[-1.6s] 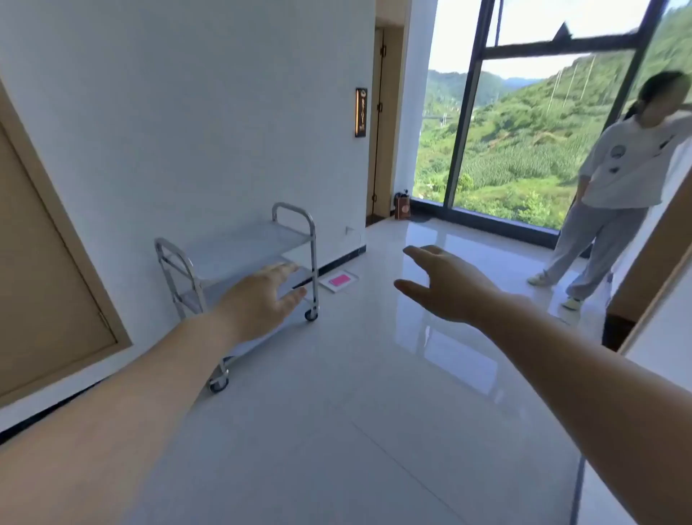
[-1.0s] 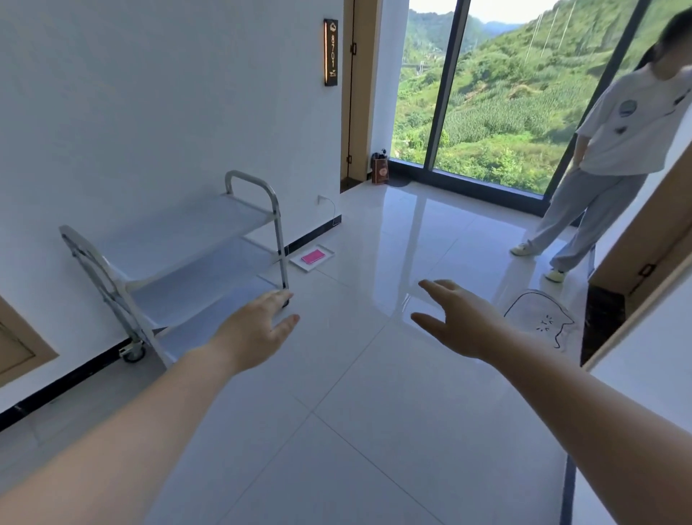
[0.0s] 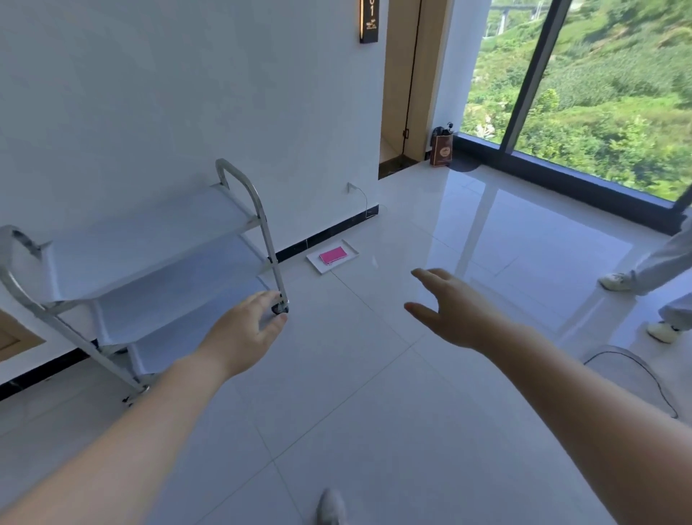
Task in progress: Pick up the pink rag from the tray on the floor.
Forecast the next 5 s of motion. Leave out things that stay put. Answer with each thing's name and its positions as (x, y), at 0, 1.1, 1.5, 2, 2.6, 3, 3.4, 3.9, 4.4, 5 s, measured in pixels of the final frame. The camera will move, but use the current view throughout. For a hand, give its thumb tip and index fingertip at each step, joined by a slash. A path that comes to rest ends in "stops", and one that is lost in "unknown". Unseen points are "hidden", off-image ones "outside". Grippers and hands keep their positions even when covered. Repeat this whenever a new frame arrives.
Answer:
pink rag: (333, 255) (333, 255) (333, 255) (333, 255) (333, 255) (333, 255) (333, 255) (333, 255) (332, 256) (310, 212)
left hand: (283, 312)/(278, 287) (371, 176)/(362, 172) (367, 165)/(357, 163) (335, 153)/(327, 153) (331, 150)/(323, 151) (321, 168)/(315, 171) (314, 205)/(311, 209) (327, 247)/(320, 246) (322, 251)/(316, 250) (305, 217)/(299, 215)
right hand: (405, 301)/(412, 266) (424, 158)/(420, 147) (405, 146)/(399, 139) (368, 133)/(362, 129) (353, 134)/(347, 133) (342, 153)/(335, 153) (334, 194)/(330, 195) (339, 243)/(335, 246) (338, 248)/(339, 249) (310, 208)/(311, 211)

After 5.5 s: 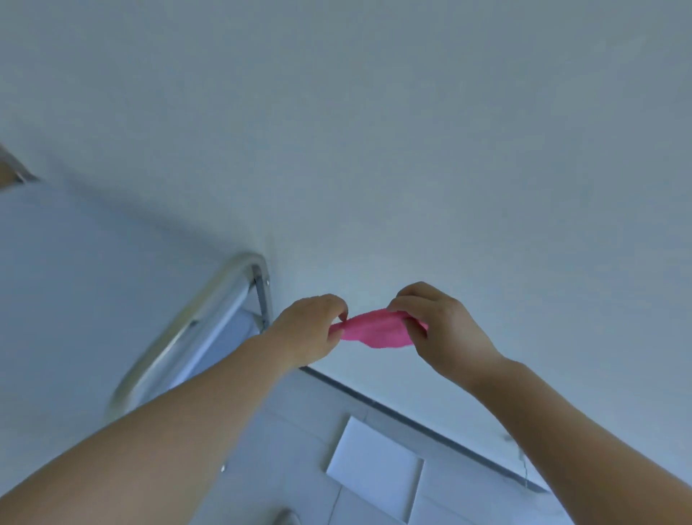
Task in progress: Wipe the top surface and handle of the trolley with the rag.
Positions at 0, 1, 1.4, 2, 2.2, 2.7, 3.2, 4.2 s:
pink rag: (378, 328) outside outside outside outside (71, 377) (78, 376) (191, 301)
left hand: (341, 326)/(345, 318) outside outside outside outside (12, 341)/(42, 323) (33, 330)/(66, 306) (32, 332)/(65, 313)
right hand: (412, 314)/(391, 309) outside outside (65, 292)/(56, 301) (67, 330)/(61, 336) (81, 399)/(92, 379) (49, 386)/(79, 358) (181, 293)/(205, 278)

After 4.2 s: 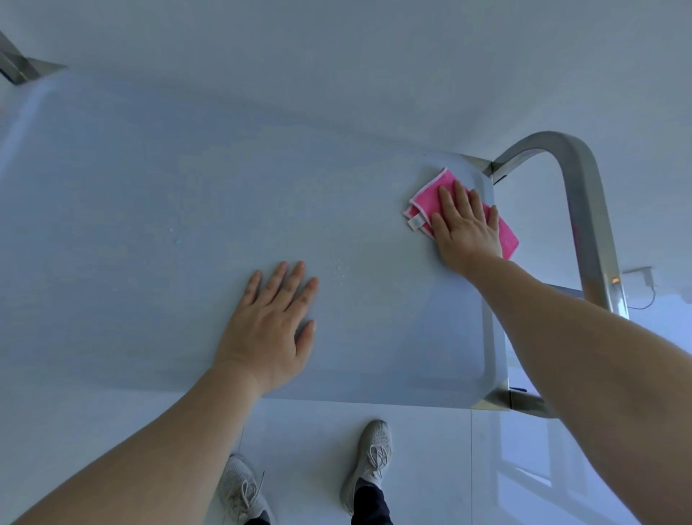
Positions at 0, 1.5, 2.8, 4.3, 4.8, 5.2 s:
pink rag: (461, 222) (436, 270) (386, 325) (336, 281) (377, 187) (361, 168)
left hand: (309, 321)/(307, 282) (310, 320)/(307, 283) (307, 307)/(311, 280) (190, 299)/(199, 259) stops
right hand: (435, 214)/(443, 185) (406, 257)/(407, 220) (352, 336)/(342, 295) (311, 298)/(290, 261) (347, 182)/(343, 148) (328, 157)/(327, 123)

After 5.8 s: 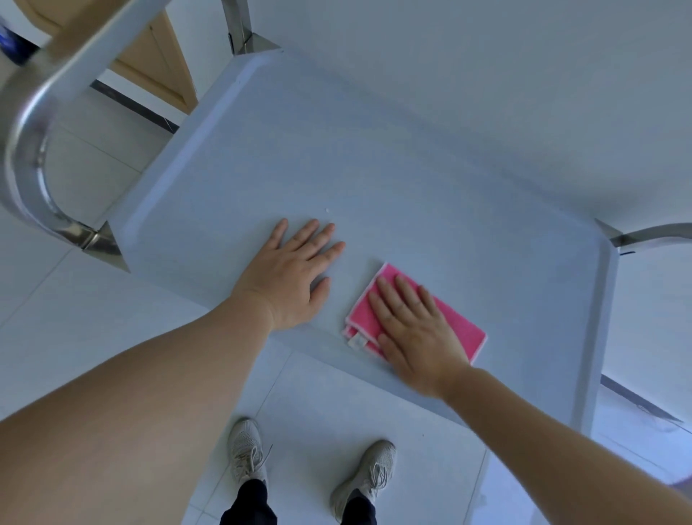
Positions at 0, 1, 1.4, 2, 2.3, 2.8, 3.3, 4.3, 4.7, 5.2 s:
pink rag: (415, 326) (377, 351) (367, 309) (428, 179) (402, 156) (355, 228) (310, 316) (292, 241) (346, 157) (323, 104)
left hand: (329, 276)/(341, 236) (252, 243)/(265, 210) (254, 242)/(265, 208) (252, 243)/(264, 210) (254, 240)/(267, 208) (244, 235)/(266, 213) (236, 240)/(262, 208) (176, 215)/(189, 180) (173, 216)/(189, 181) (169, 216)/(190, 182)
right hand: (380, 334)/(374, 290) (341, 354)/(338, 309) (334, 315)/(326, 274) (398, 161)/(403, 130) (371, 138)/(374, 108) (321, 222)/(321, 184) (277, 315)/(275, 271) (263, 243)/(257, 203) (311, 143)/(311, 110) (288, 87)/(288, 56)

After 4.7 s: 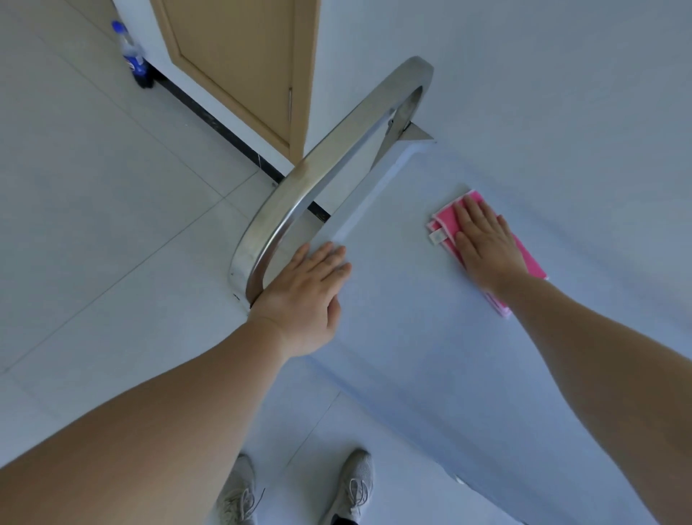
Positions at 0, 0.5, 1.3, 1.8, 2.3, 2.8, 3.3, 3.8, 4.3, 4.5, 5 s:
pink rag: (489, 252) (467, 196) (422, 279) (429, 231) (432, 179) (394, 217) (375, 253) (323, 332) (328, 349) (330, 355) (302, 342)
left hand: (338, 290)/(350, 255) (338, 292)/(349, 256) (339, 284)/(351, 252) (340, 287)/(350, 251) (341, 288)/(349, 252) (341, 303)/(345, 293) (245, 391)/(271, 375) (222, 423)/(246, 408) (220, 468)/(245, 449) (220, 503)/(243, 481) (203, 510)/(228, 487)
right hand: (457, 234)/(458, 201) (438, 176)/(440, 148) (384, 281)/(384, 239) (395, 214)/(399, 180) (400, 152)/(410, 127) (356, 209)/(356, 175) (331, 245)/(331, 203) (279, 340)/(269, 291) (286, 367)/(274, 312) (297, 373)/(278, 325) (289, 358)/(233, 331)

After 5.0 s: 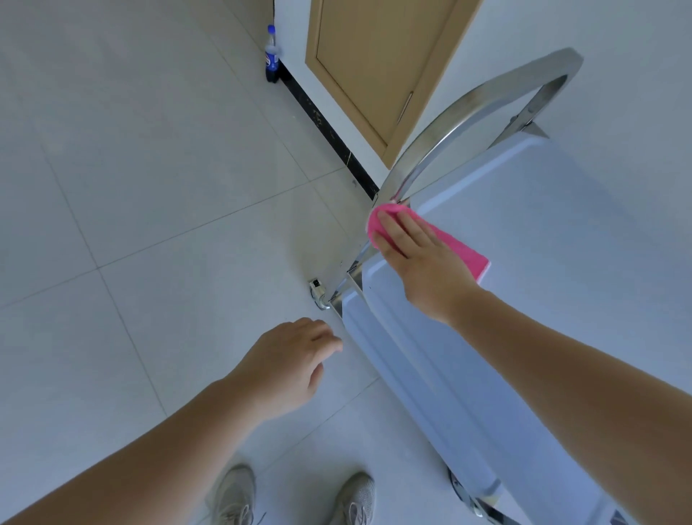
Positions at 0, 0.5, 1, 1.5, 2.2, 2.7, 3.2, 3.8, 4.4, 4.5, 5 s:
pink rag: (428, 249) (428, 254) (492, 328) (582, 430) outside outside outside hidden outside outside outside
left hand: (313, 364)/(336, 352) (304, 368)/(328, 358) (354, 434)/(378, 421) (444, 507)/(466, 493) outside outside outside unknown
right hand: (408, 264)/(373, 224) (405, 274)/(387, 233) (470, 346)/(451, 309) (556, 448)/(534, 400) outside/(637, 520) outside outside unknown

